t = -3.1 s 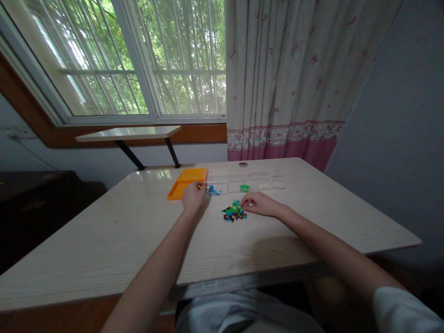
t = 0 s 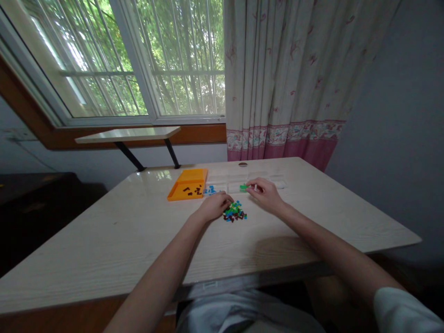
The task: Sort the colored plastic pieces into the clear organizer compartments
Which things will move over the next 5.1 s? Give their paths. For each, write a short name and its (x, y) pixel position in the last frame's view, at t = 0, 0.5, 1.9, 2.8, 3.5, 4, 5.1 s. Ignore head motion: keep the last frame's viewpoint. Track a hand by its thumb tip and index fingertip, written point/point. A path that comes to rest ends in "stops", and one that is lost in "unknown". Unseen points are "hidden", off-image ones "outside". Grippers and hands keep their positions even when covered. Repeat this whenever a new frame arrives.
small green plastic piece: hidden hidden (238, 196) (252, 179) (249, 179) hidden hidden
left hand: (229, 203)/(233, 203) (230, 205)/(234, 204) (239, 199)/(236, 201) (229, 204)/(231, 204) (230, 200)/(232, 202) (236, 198)/(236, 201) (238, 198)/(237, 202)
right hand: (247, 189)/(246, 187) (248, 187)/(247, 185) (241, 201)/(238, 198) (254, 182)/(251, 180) (250, 182)/(250, 180) (240, 201)/(238, 199) (241, 200)/(239, 199)

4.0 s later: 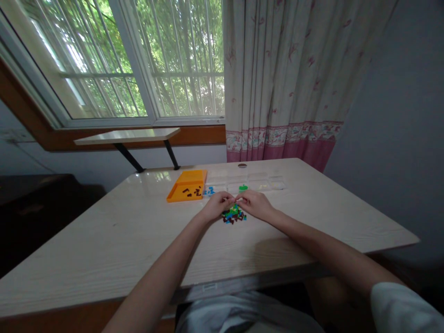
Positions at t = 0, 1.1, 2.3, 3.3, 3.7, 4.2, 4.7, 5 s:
small pale yellow plastic piece: (235, 202) (237, 199) (249, 185) (247, 185) (247, 185) (275, 181) hidden hidden
right hand: (239, 203)/(237, 200) (240, 202)/(238, 200) (252, 186)/(250, 185) (250, 188)/(248, 187) (250, 189)/(248, 187) (278, 182)/(277, 182) (247, 198)/(244, 194) (240, 203)/(239, 200)

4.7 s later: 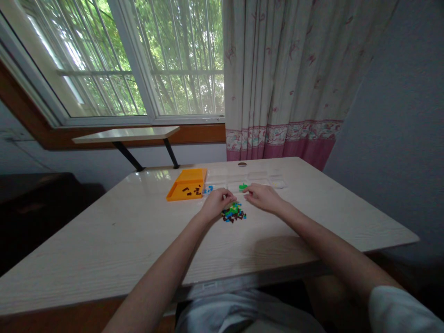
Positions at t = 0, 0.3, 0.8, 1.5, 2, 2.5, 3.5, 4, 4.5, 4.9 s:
small blue plastic piece: hidden (238, 198) (238, 196) (238, 196) (238, 195) (231, 184) (212, 186) hidden hidden hidden
left hand: (236, 198)/(233, 201) (238, 197)/(238, 201) (239, 196)/(238, 199) (239, 199)/(237, 197) (237, 198)/(237, 197) (232, 186)/(232, 184) (213, 187)/(213, 186) (240, 202)/(240, 201) (237, 198)/(237, 197) (236, 197)/(237, 197)
right hand: (247, 197)/(244, 192) (240, 201)/(239, 199) (241, 199)/(240, 197) (242, 199)/(240, 196) (242, 199)/(240, 196) (242, 205)/(240, 205) (243, 203)/(242, 204) (241, 196)/(239, 196) stops

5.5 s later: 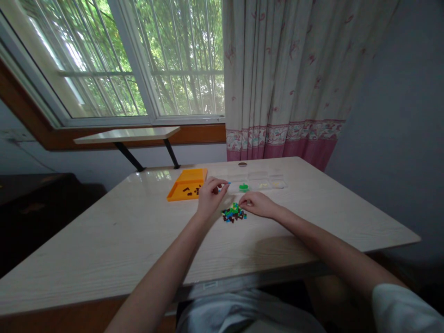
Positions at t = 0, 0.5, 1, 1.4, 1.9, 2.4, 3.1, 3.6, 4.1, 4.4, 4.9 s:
small blue plastic piece: (229, 183) (227, 182) (212, 185) hidden hidden hidden hidden hidden hidden hidden hidden
left hand: (228, 185)/(227, 185) (226, 184)/(226, 183) (212, 186)/(212, 186) (223, 191)/(226, 189) (237, 202)/(238, 202) (230, 201)/(230, 202) (232, 205)/(236, 205) (232, 205)/(236, 206) (235, 206)/(237, 205) stops

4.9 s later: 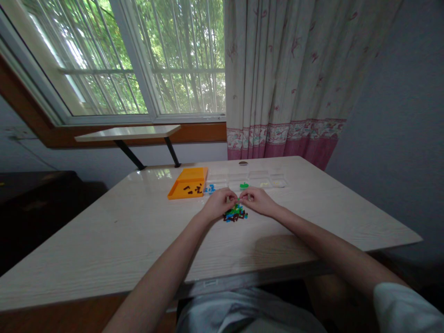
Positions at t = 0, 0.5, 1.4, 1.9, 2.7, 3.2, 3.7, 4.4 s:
small green plastic piece: (238, 198) (250, 184) (250, 181) (249, 184) hidden hidden hidden hidden
small blue plastic piece: hidden hidden hidden hidden (237, 201) (239, 198) (239, 196) (231, 185)
left hand: (236, 201)/(237, 201) (227, 203)/(225, 206) (227, 204)/(226, 207) (225, 207)/(227, 207) (235, 202)/(235, 203) (237, 201)/(237, 200) (239, 200)/(237, 199) (230, 188)/(231, 187)
right hand: (240, 201)/(240, 200) (251, 187)/(249, 186) (251, 185)/(250, 184) (250, 186)/(248, 186) (241, 204)/(239, 202) (242, 200)/(241, 199) (242, 199)/(241, 199) (247, 218)/(246, 213)

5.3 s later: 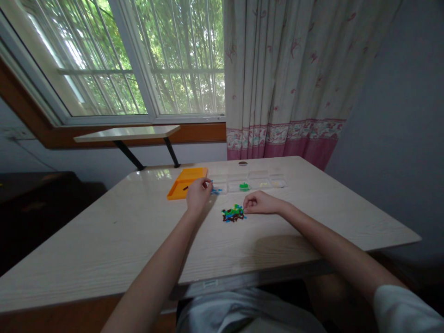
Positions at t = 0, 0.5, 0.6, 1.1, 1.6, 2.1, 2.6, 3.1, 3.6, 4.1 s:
small dark brown plastic piece: hidden hidden hidden hidden (241, 198) (240, 195) (238, 192) (233, 184) (217, 181) (215, 184)
left hand: (211, 183)/(211, 183) (226, 192)/(228, 192) (229, 195)/(231, 195) (235, 199)/(237, 200) (242, 206)/(238, 204) (239, 199)/(239, 199) (236, 194)/(237, 194) (231, 187)/(231, 184) (216, 183)/(215, 183) (214, 188)/(216, 188)
right hand: (245, 214)/(245, 212) (244, 210)/(244, 210) (244, 211)/(245, 211) (245, 211)/(244, 212) (240, 200)/(241, 201) (241, 198)/(240, 200) (242, 200)/(242, 201) (249, 215)/(247, 212) (249, 214)/(247, 211) (245, 207)/(246, 205)

